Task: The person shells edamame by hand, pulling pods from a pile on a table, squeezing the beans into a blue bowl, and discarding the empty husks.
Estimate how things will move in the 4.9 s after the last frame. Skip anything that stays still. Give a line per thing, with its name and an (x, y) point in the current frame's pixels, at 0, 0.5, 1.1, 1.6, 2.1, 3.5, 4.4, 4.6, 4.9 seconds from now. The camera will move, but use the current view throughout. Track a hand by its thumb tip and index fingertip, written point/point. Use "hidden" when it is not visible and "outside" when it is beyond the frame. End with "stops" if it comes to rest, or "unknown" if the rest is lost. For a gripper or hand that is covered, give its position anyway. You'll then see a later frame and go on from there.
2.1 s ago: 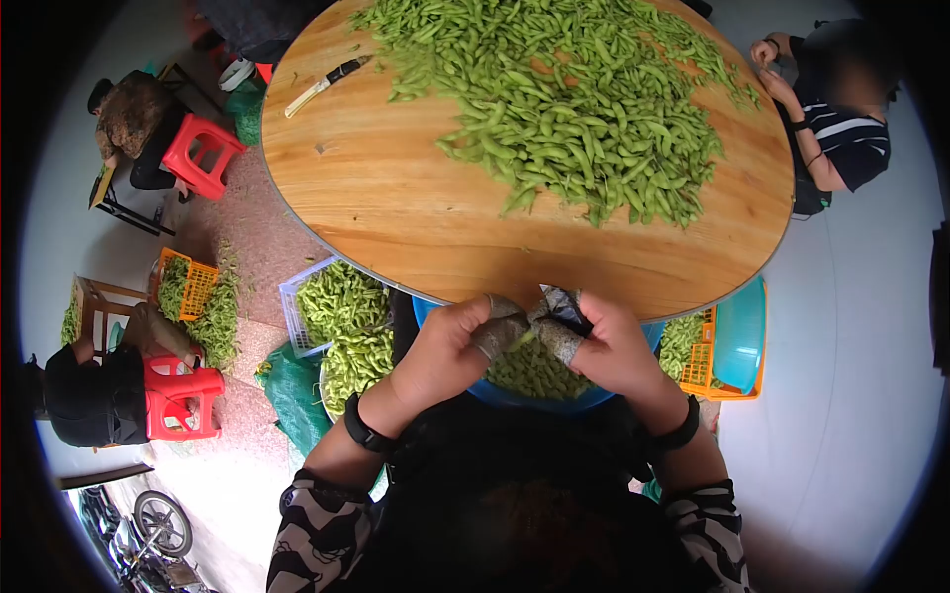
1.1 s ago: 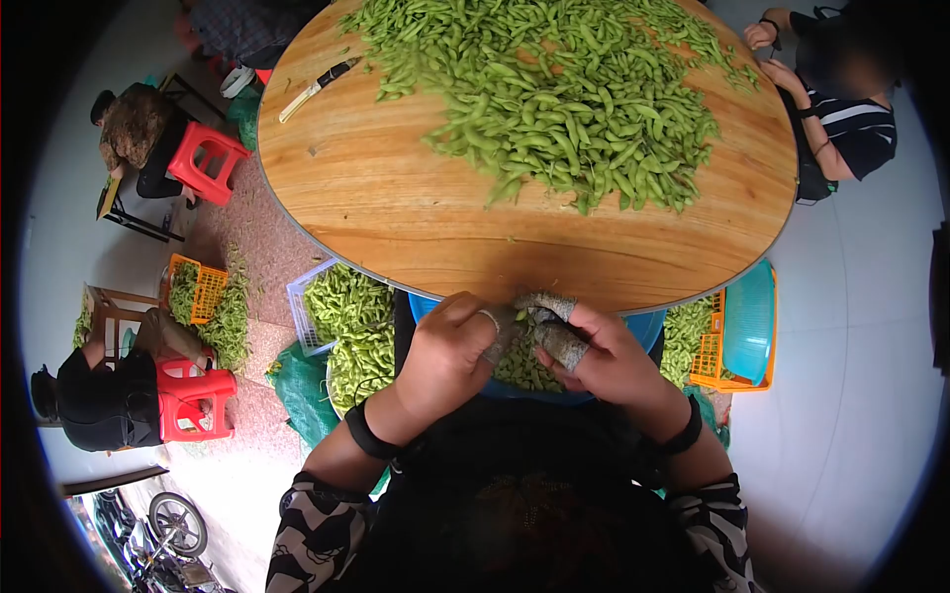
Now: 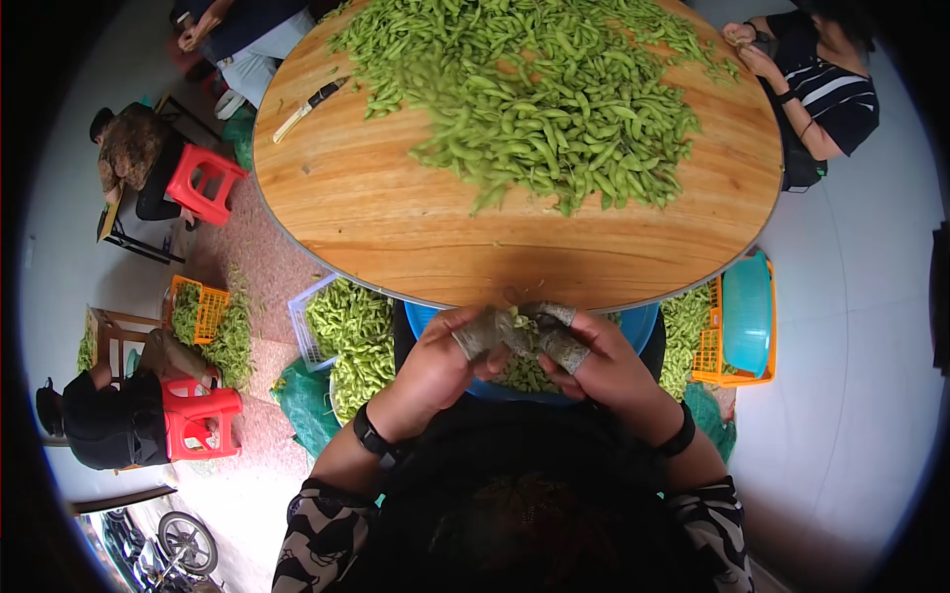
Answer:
small dark shelling knife: (546, 322) (560, 335) (478, 201) (553, 240) (572, 283) (568, 328) (551, 320) (560, 334) (497, 204)
green edamame pod: (520, 322) (533, 368) hidden hidden hidden hidden hidden hidden hidden
green edamame pod: hidden hidden hidden (515, 229) (546, 270) (546, 341) (521, 335) (482, 344) hidden
left hand: (500, 321)/(507, 337) (525, 388)/(522, 386) (369, 371)/(355, 341) (507, 270)/(521, 259) (546, 300)/(544, 291) (520, 364)/(534, 348) (515, 363)/(528, 359) (459, 363)/(461, 361) (370, 392)/(347, 385)
right hand: (549, 348)/(530, 321) (548, 367)/(534, 355) (469, 223)/(483, 206) (529, 266)/(532, 249) (578, 318)/(554, 288) (553, 349)/(565, 310) (543, 341)/(529, 338) (538, 339)/(543, 323) (493, 218)/(510, 207)

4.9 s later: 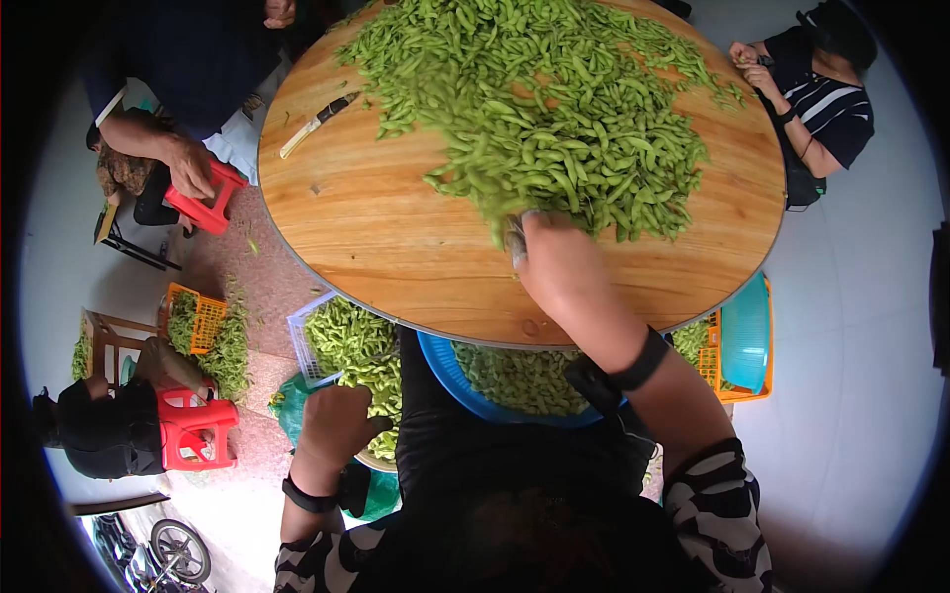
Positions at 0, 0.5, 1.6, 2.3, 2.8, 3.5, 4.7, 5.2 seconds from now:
small dark shelling knife: (518, 237) (574, 268) (596, 323) (578, 350) (579, 349) (572, 385) (571, 235) (635, 277)
green edamame pod: hidden (542, 293) (537, 293) (556, 342) (556, 339) (549, 397) hidden hidden
green edamame pod: hidden hidden hidden hidden hidden hidden (536, 236) (587, 273)
left hand: (385, 420)/(362, 413) (545, 312)/(545, 300) (537, 313)/(547, 302) (543, 358)/(547, 349) (531, 352)/(540, 343) (533, 417)/(541, 411) (497, 341)/(495, 307) (549, 326)/(519, 246)
right hand: (514, 251)/(530, 241) (548, 283)/(554, 282) (578, 340)/(578, 309) (576, 370)/(560, 334) (582, 368)/(564, 328) (563, 408)/(579, 388) (554, 253)/(572, 239) (608, 290)/(609, 281)

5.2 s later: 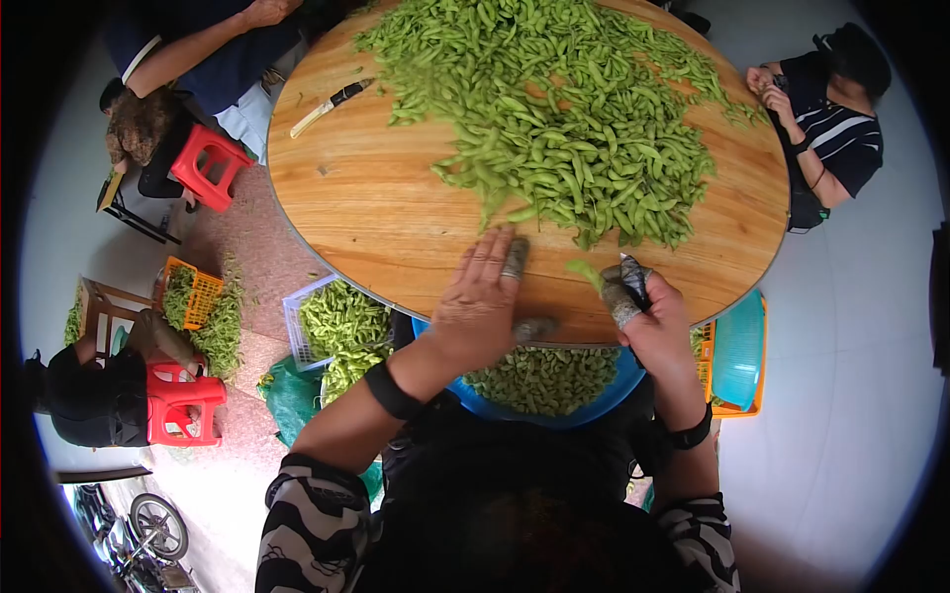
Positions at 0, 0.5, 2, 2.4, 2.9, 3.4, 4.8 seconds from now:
small dark shelling knife: (634, 280) (598, 311) (557, 354) (560, 353) (565, 361) (574, 373) (550, 383)
green edamame pod: (586, 273) (550, 305) (535, 341) (538, 347) (544, 357) (550, 371) (526, 402)
left hand: (545, 322)/(522, 241) (345, 291)/(299, 270) (524, 369)/(533, 352) (522, 369)/(530, 347) (533, 363)/(528, 355) (530, 382)/(520, 376) (513, 416)/(517, 411)
right hand: (607, 291)/(608, 282) (575, 322)/(573, 306) (555, 383)/(549, 347) (555, 374)/(540, 346) (562, 381)/(549, 369) (569, 390)/(556, 383) (540, 404)/(554, 381)

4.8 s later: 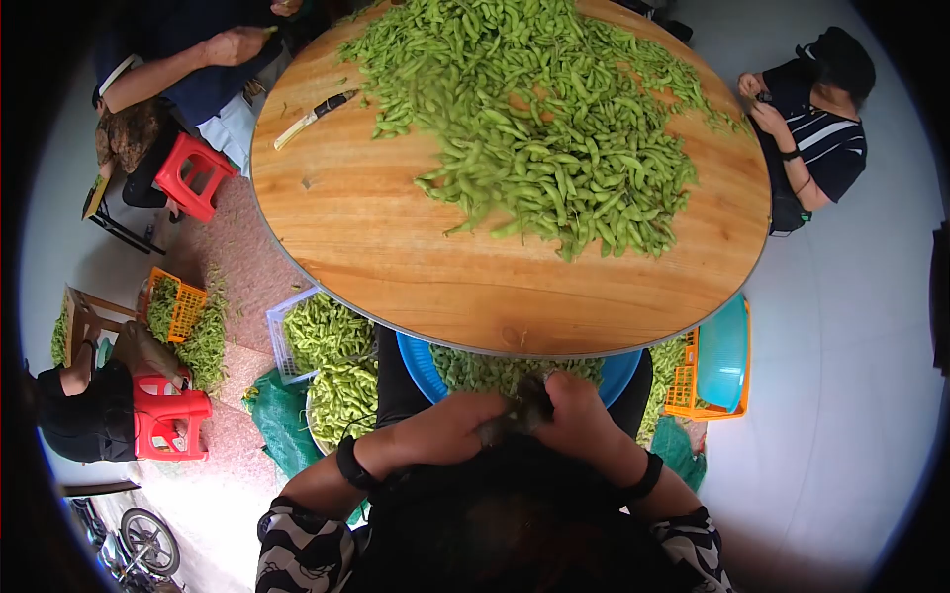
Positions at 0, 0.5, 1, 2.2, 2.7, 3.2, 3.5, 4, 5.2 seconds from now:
small dark shelling knife: (536, 394) (538, 375) (532, 301) (557, 332) (555, 354) (564, 351) (552, 379) (545, 381) (574, 313)
green edamame pod: (514, 414) (454, 396) (398, 377) hidden hidden hidden hidden hidden hidden
green edamame pod: hidden hidden hidden (535, 320) (533, 349) (544, 352) (535, 390) (484, 377) hidden
left hand: (501, 427)/(505, 423) (512, 411)/(511, 406) (388, 392)/(374, 396) (526, 344)/(527, 331) (524, 362)/(523, 350) (513, 382)/(530, 386) (500, 404)/(516, 401) (447, 404)/(469, 400) (526, 320)/(540, 315)
right hand: (527, 415)/(540, 392) (523, 397)/(523, 389) (514, 313)/(519, 282) (556, 355)/(540, 323) (550, 372)/(533, 350) (554, 366)/(562, 325) (536, 396)/(552, 362) (540, 391)/(542, 356) (570, 339)/(561, 292)

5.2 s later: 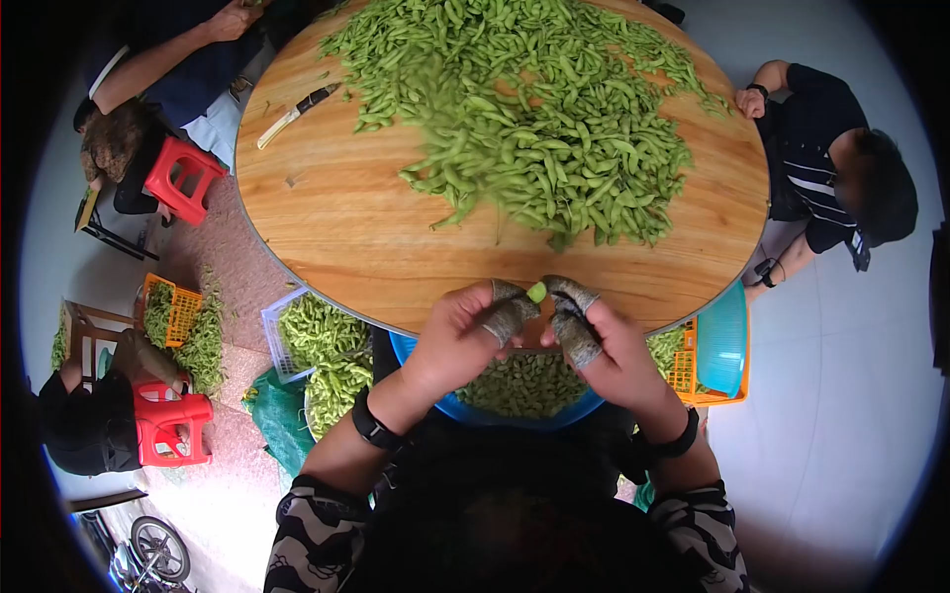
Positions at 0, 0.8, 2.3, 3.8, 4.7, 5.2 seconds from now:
small dark shelling knife: (567, 307) (563, 336) (564, 362) (581, 265) (562, 337) (557, 344)
green edamame pod: (534, 294) (537, 335) (531, 369) hidden hidden hidden
green edamame pod: hidden hidden hidden (541, 255) (540, 330) (535, 334)
left hand: (517, 316)/(531, 310) (511, 349)/(519, 348) (513, 359)/(520, 371) (429, 383)/(432, 370) (529, 346)/(529, 329) (524, 347)/(509, 343)
right hand: (564, 334)/(553, 285) (557, 350)/(533, 319) (536, 386)/(538, 345) (557, 277)/(569, 259) (560, 358)/(539, 327) (551, 367)/(536, 337)

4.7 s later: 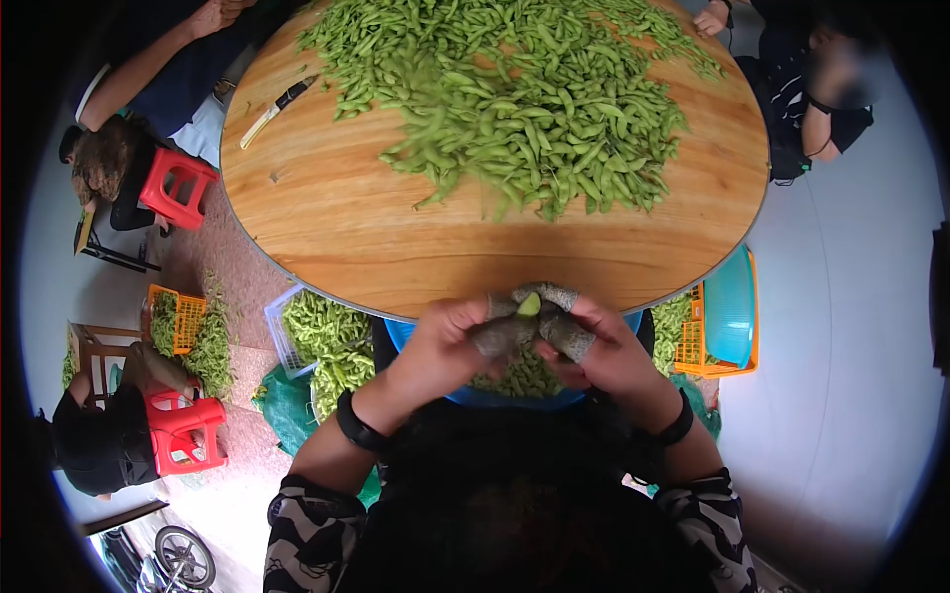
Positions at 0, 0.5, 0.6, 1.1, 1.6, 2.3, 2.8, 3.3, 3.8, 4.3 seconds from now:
small dark shelling knife: (552, 311) (548, 319) (551, 329) (554, 330) (570, 339) (572, 318) (565, 316) (557, 324) (565, 310) (636, 342)
green edamame pod: (528, 305) (525, 310) (527, 312) (524, 339) (531, 347) (535, 334) (530, 337) (528, 353) (529, 326) (597, 348)
left hand: (518, 323)/(516, 305) (514, 324)/(497, 321) (513, 339)/(508, 351) (512, 371)/(510, 387) (515, 347)/(530, 355) (514, 359)/(517, 331) (518, 350)/(524, 350) (537, 387)/(546, 358) (519, 340)/(533, 342) (456, 284)/(469, 307)
right hand: (552, 334)/(528, 303) (544, 345)/(526, 313) (553, 355)/(533, 330) (537, 361)/(529, 335) (543, 361)/(546, 345) (548, 341)/(545, 339) (541, 340)/(534, 338) (544, 363)/(524, 347) (539, 338)/(535, 332) (605, 355)/(607, 344)

